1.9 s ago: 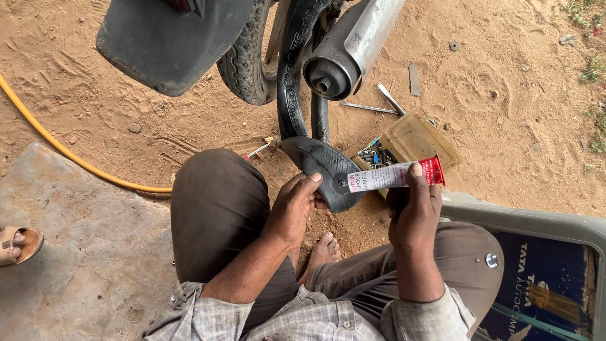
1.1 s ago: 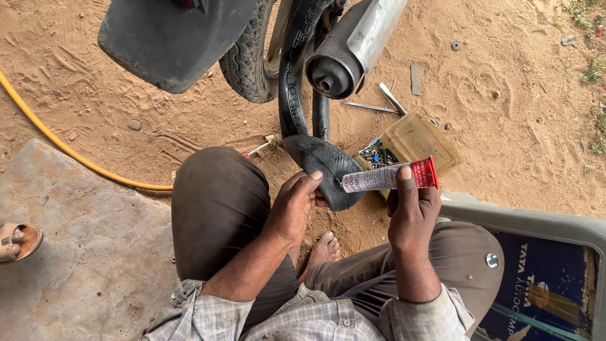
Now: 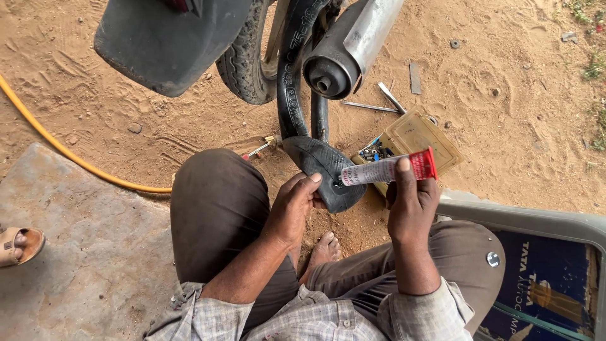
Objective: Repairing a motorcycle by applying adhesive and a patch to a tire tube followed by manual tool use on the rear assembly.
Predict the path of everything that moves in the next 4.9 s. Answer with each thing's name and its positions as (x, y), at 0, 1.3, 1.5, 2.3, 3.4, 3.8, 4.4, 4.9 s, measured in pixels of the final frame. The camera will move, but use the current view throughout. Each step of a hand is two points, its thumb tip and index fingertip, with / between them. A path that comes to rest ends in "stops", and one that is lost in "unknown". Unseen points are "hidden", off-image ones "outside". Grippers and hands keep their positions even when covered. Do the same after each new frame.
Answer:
black rubber inner tube: (321, 164) (322, 163) (322, 165) (320, 164) (302, 155) stops
red and white adhesive tube: (388, 170) (323, 213) (314, 210) (320, 208) (313, 200) stops
left hand: (313, 176)/(319, 187) (346, 215)/(334, 176) (335, 211)/(330, 179) (330, 213)/(324, 194) (325, 211)/(322, 190) (325, 211)/(322, 189) (326, 213)/(322, 192) (327, 212)/(324, 199)
right hand: (407, 163)/(397, 178) (356, 210)/(323, 220) (367, 225)/(339, 238) (364, 212)/(353, 198) (323, 199)/(310, 189) (322, 200)/(313, 189) (326, 206)/(316, 201) (310, 192)/(337, 193)

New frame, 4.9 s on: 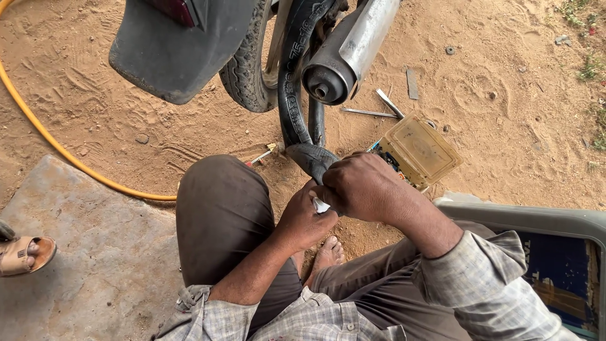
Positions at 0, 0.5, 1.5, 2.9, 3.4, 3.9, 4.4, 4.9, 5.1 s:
black rubber inner tube: (310, 156) (308, 156) (319, 164) (326, 162) stops
red and white adhesive tube: (321, 206) (321, 205) (431, 151) (388, 164) (393, 166) (386, 166) (382, 163) (391, 168) (381, 164)
left hand: (333, 214)/(330, 200) (335, 210)/(329, 193) (302, 168)/(320, 177) (329, 177)/(335, 180) (330, 177)/(338, 181) (330, 177)/(339, 179) (329, 176)/(341, 178) (331, 176)/(338, 180) (328, 178)/(334, 182)
right hand: (316, 193)/(342, 193) (314, 197)/(328, 188) (447, 180)/(427, 170) (369, 175)/(376, 159) (373, 176)/(379, 159) (369, 177)/(375, 158) (367, 175)/(374, 157) (372, 179)/(376, 159) (366, 177)/(372, 158)

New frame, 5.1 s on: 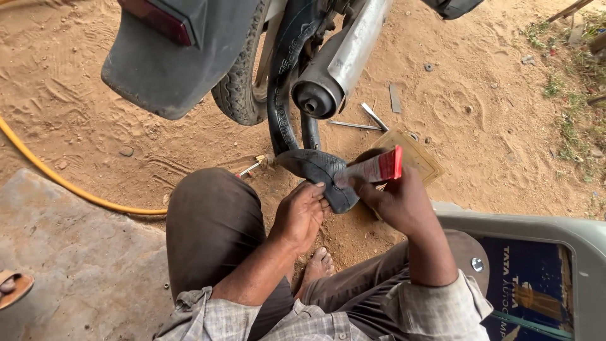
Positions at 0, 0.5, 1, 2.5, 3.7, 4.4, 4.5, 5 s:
red and white adhesive tube: (370, 170) (383, 172) (377, 174) (377, 168) (381, 173) (375, 171) (373, 165) (377, 171)

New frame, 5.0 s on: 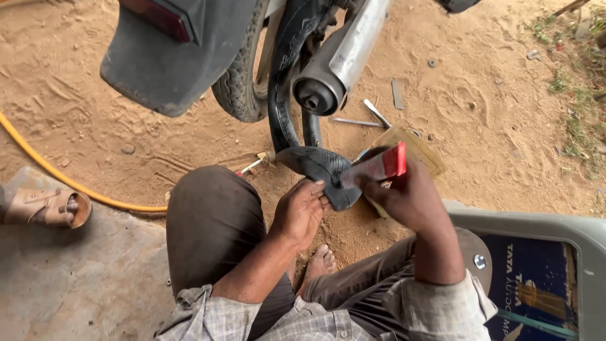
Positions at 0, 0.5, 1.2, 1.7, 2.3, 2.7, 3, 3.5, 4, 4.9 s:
red and white adhesive tube: (376, 168) (371, 175) (373, 176) (391, 161) (368, 172) (379, 167) (368, 168) (375, 167) (368, 169) (367, 167)
right hand: (356, 182)/(361, 163) (358, 190)/(363, 167) (356, 190)/(362, 167) (369, 176)/(375, 158) (355, 188)/(362, 166) (359, 184)/(367, 161) (351, 183)/(358, 165) (358, 182)/(359, 167) (351, 185)/(357, 166) (350, 180)/(356, 160)

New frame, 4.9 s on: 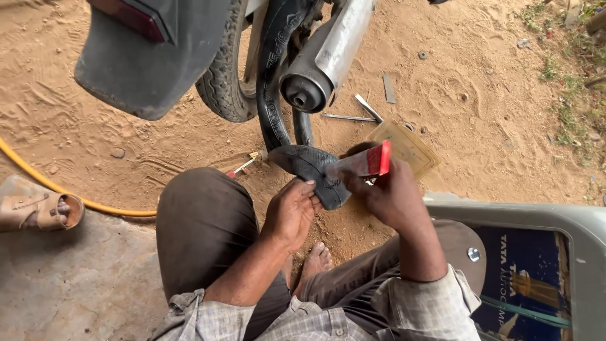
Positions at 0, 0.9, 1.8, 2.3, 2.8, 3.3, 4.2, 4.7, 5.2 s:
red and white adhesive tube: (362, 164) (363, 165) (364, 168) (380, 175) (370, 178) (409, 145) (373, 175) stops
left hand: (307, 182)/(316, 182) (308, 182)/(315, 184) (309, 182)/(316, 185) (311, 184)/(314, 188) (310, 183)/(317, 184) (298, 182)/(307, 178) (301, 178)/(311, 173) (310, 186)/(316, 181) (330, 205)/(330, 186)
right hand: (345, 177)/(351, 157) (344, 176)/(351, 159) (351, 182)/(355, 166) (362, 189)/(366, 169) (357, 189)/(364, 170) (408, 138)/(399, 141) (416, 171)/(423, 182) (439, 143)/(435, 137) (497, 247)/(495, 243)

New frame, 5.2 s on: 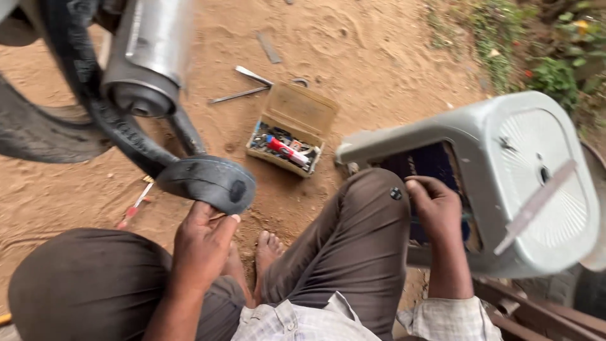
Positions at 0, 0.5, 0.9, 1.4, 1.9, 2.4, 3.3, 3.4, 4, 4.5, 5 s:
black rubber inner tube: (202, 180) (205, 174) (198, 175) (183, 170) (187, 167) (191, 166) stops
small round foil-backed patch: (396, 193) (333, 198) (265, 202) (245, 195) (244, 200) stops
left hand: (236, 214)/(232, 194) (252, 217)/(239, 198) (239, 214)/(232, 198) (235, 210)/(220, 188) (240, 205)/(224, 187) (243, 203)/(224, 193) (243, 207)/(226, 191) (243, 207)/(226, 193) (240, 206)/(225, 195) (244, 205)/(227, 188) (244, 206)/(227, 187)
right hand: (415, 182)/(413, 178) (390, 197)/(397, 189) (277, 196)/(267, 184) (257, 188)/(249, 183) (255, 191)/(246, 187) (255, 193)/(245, 188) (255, 196)/(246, 189) (255, 197)/(245, 189) (252, 198)/(246, 193) (254, 194)/(251, 190) (254, 195)/(251, 190)

